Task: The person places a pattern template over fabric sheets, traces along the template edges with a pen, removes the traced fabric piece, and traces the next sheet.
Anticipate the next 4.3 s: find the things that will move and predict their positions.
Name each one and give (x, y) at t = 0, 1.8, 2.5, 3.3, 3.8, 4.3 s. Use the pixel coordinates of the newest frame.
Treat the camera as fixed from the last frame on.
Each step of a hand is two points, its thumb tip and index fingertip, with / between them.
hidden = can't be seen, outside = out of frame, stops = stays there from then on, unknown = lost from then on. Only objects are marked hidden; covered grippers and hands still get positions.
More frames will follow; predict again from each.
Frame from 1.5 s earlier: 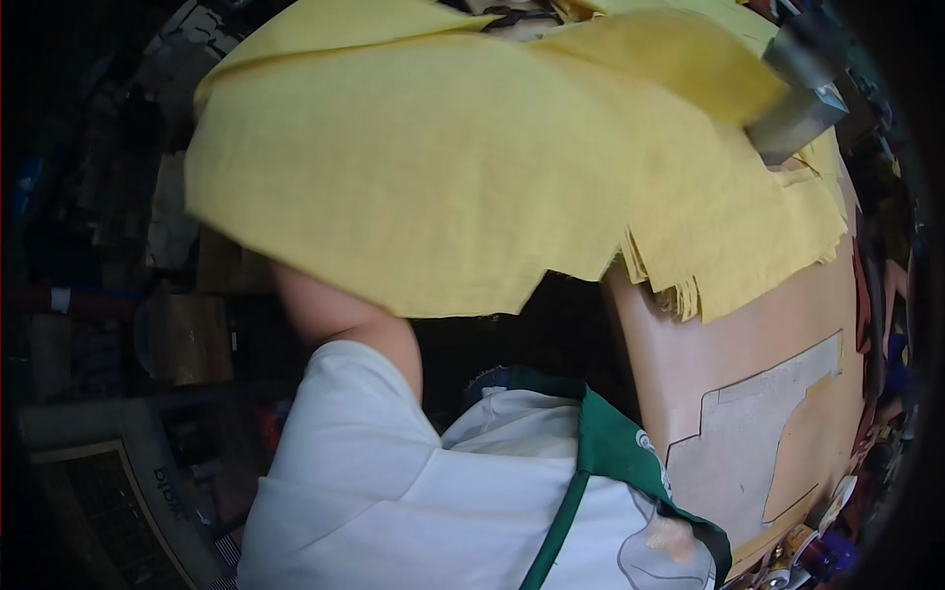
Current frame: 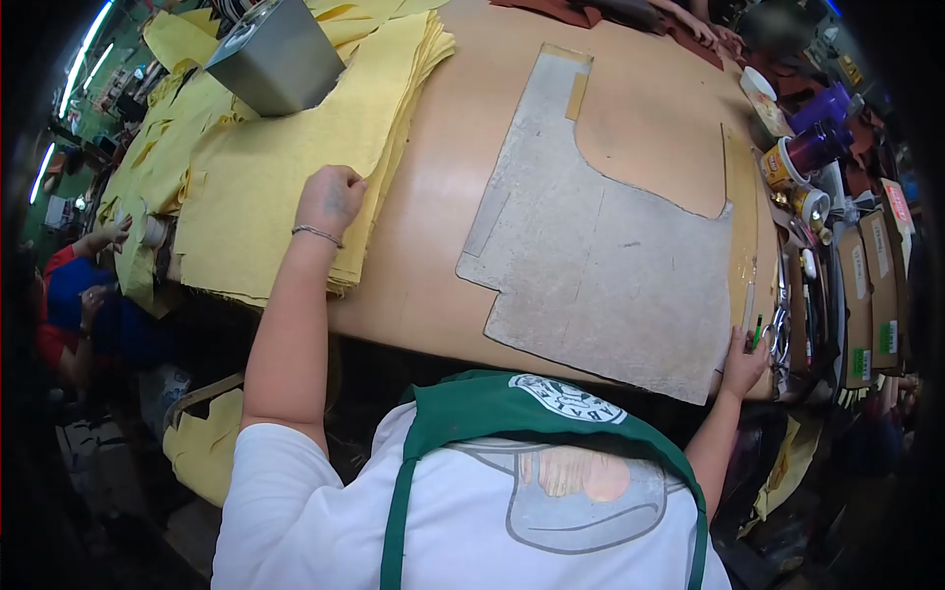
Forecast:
gray U-shaped pattern template: (620, 273) (558, 91) stops
green pencil: (758, 333) (766, 304) (696, 257) (728, 273) (742, 274) (745, 279)
yellow fabric sheet: (273, 184) (489, 178) (556, 232) (595, 252) (613, 268) (607, 277)
yellow fabric sheet: hidden hidden (386, 184) (434, 242) (399, 182) (245, 208)
left hand: (364, 182)/(357, 189) (718, 192)/(695, 165) (451, 288)/(428, 249) (437, 170)/(425, 173) (342, 106)/(347, 107) (119, 214)/(117, 213)
right hand: (737, 329)/(751, 335) (750, 292)/(746, 292) (677, 270)/(693, 270) (725, 278)/(730, 281) (736, 283)/(744, 284) (741, 286)/(749, 285)

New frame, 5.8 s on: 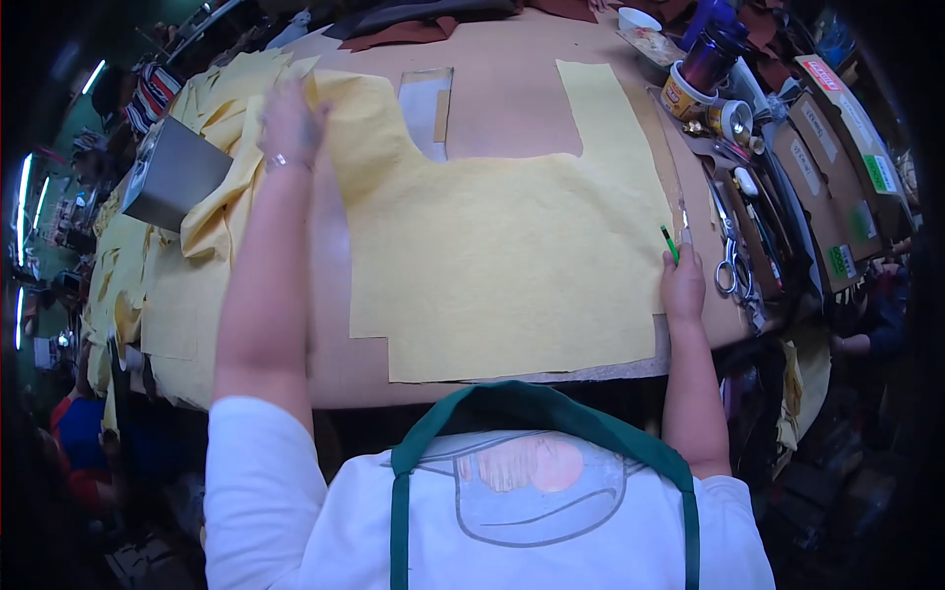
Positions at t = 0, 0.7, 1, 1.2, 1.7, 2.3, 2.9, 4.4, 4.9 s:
gray U-shaped pattern template: (424, 111) (424, 111) (424, 111) (424, 111) (424, 111) (424, 111) (424, 111) (777, 165) (797, 199)
green pencil: (670, 245) (665, 270) (677, 271) (694, 150) outside (668, 186) (660, 275) (851, 285) (872, 375)
yellow fabric sheet: (509, 258) (511, 257) (514, 260) (493, 238) outside (487, 194) (477, 260) (482, 158) (482, 158)
left hand: (322, 103)/(305, 90) (369, 295)/(347, 295) (379, 306)/(377, 301) (334, 193)/(349, 188) outside (338, 206)/(361, 204) (362, 324)/(350, 309) (475, 300)/(444, 227) unknown
right hand: (667, 256)/(678, 253) (656, 284)/(675, 286) (657, 283)/(655, 274) (661, 161)/(657, 153) outside (640, 197)/(645, 199) (639, 295)/(659, 291) (839, 247)/(847, 246) (863, 331)/(862, 331)

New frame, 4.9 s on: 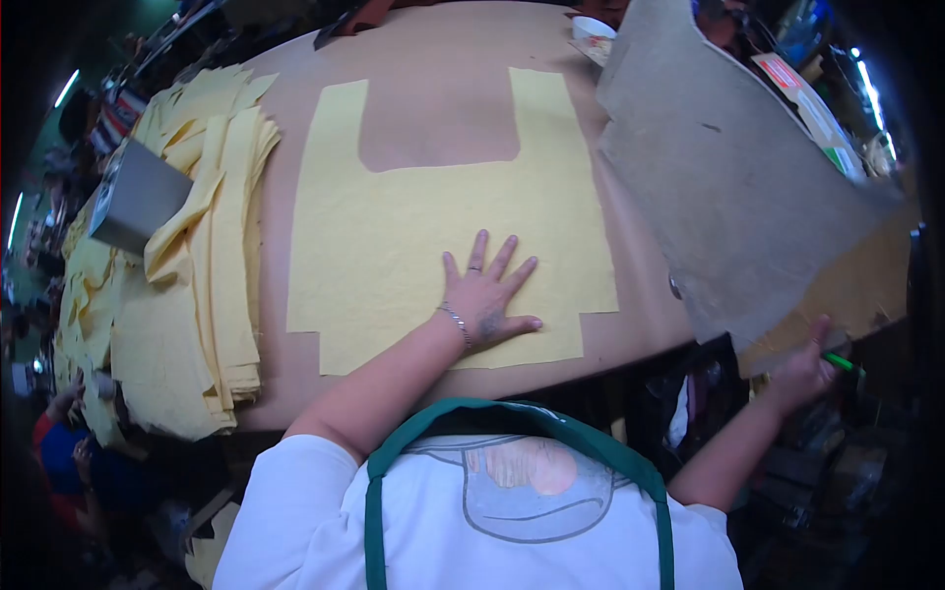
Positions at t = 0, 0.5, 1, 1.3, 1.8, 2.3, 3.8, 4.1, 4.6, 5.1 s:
gray U-shaped pattern template: (746, 199) (589, 204) (446, 267) (447, 268) (449, 264) (456, 265) (444, 251) (437, 249) (440, 255) (444, 259)
green pencil: (839, 361) (877, 317) (613, 211) (605, 211) (613, 204) (614, 206) (610, 209) (609, 211) stops
right hand: (825, 321)/(825, 321) (856, 310)/(860, 290) (591, 224)/(606, 222) (583, 224)/(606, 219) (595, 219)/(614, 214) (596, 220)/(612, 214) (595, 229)/(610, 217) (595, 232)/(605, 217) (596, 234)/(606, 220) (588, 240)/(607, 224)

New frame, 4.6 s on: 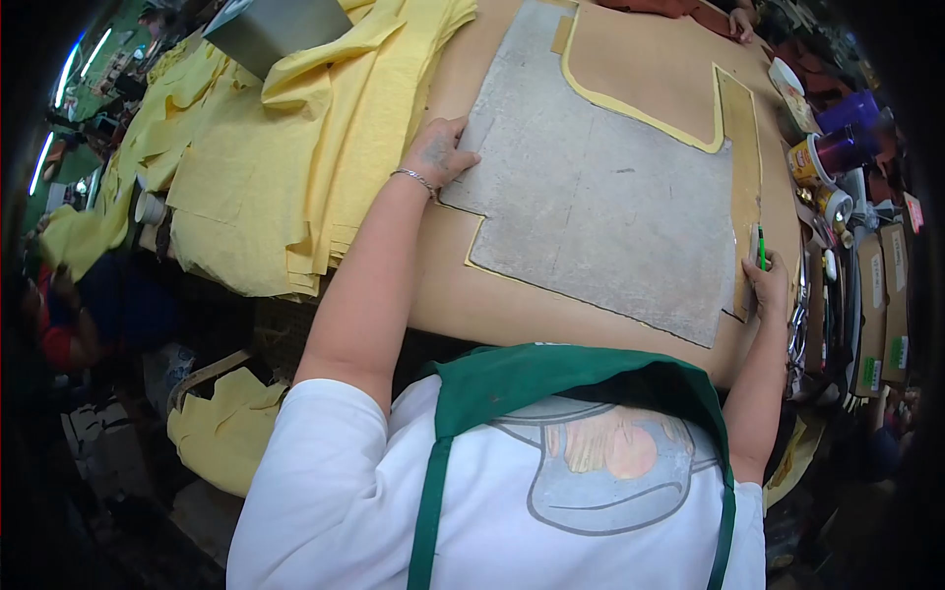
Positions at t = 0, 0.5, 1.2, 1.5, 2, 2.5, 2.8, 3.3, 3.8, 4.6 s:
left hand: (472, 159)/(470, 136) (468, 160)/(475, 126) (467, 157)/(462, 121) (468, 157)/(462, 120) (472, 160)/(473, 123) (472, 163)/(465, 118) (472, 162)/(463, 118) (472, 163)/(463, 120) (473, 164)/(464, 122) (469, 176)/(473, 121)

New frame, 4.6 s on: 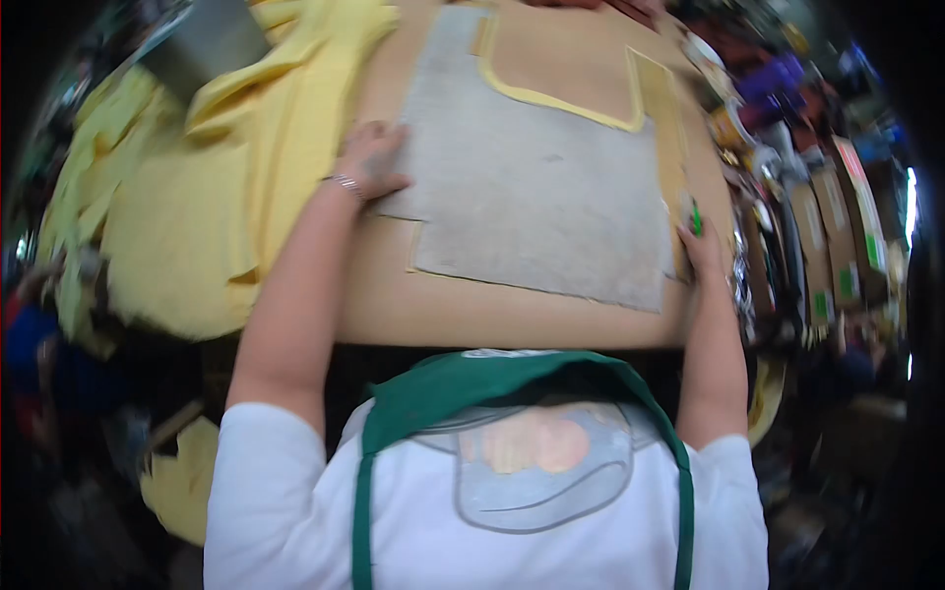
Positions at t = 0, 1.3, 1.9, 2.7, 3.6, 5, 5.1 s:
gray U-shaped pattern template: (539, 192) (547, 158) stops
green pencil: (695, 218) (642, 141) (379, 128) (369, 147) outside (364, 152) (366, 150)
left hand: (403, 183)/(401, 128) (514, 168)/(498, 127) (493, 143)/(472, 105) (487, 152)/(466, 102) (502, 156)/(473, 107) (484, 156)/(458, 109) (491, 153)/(461, 109)
right hand: (677, 227)/(690, 223) (628, 138)/(625, 143) (370, 161)/(379, 146) (364, 180)/(377, 164) outside (362, 186)/(367, 170) (365, 180)/(369, 165)

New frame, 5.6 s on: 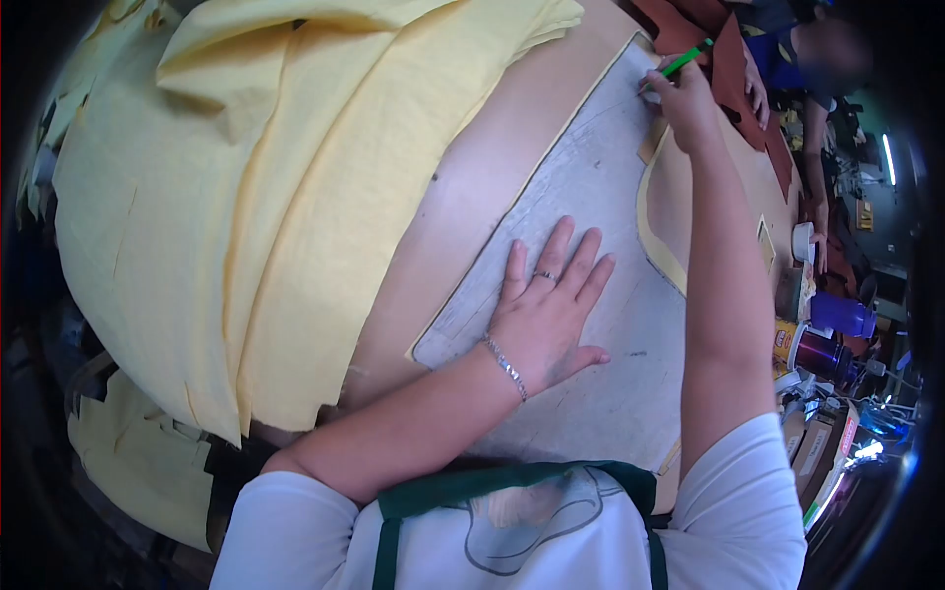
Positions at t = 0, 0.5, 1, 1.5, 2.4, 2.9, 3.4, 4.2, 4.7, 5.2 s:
green pencil: (679, 62) (497, 188) (443, 260) (648, 62) (684, 37) (687, 41) (723, 99) (716, 92) (685, 253) (683, 179)
left hand: (604, 353)/(609, 260) (603, 350)/(597, 278) (604, 323)/(606, 252) (602, 353)/(609, 260) (662, 114)/(665, 89) (655, 102)/(658, 83) (662, 115)/(664, 86) unknown
right hand: (643, 70)/(649, 68) (467, 242)/(476, 222) (421, 316)/(432, 292) (608, 77)/(617, 70) (657, 27)/(665, 31) (675, 47)/(683, 49) (700, 90)/(707, 96) (692, 98)/(700, 100) (661, 246)/(669, 244) (669, 184)/(675, 179)

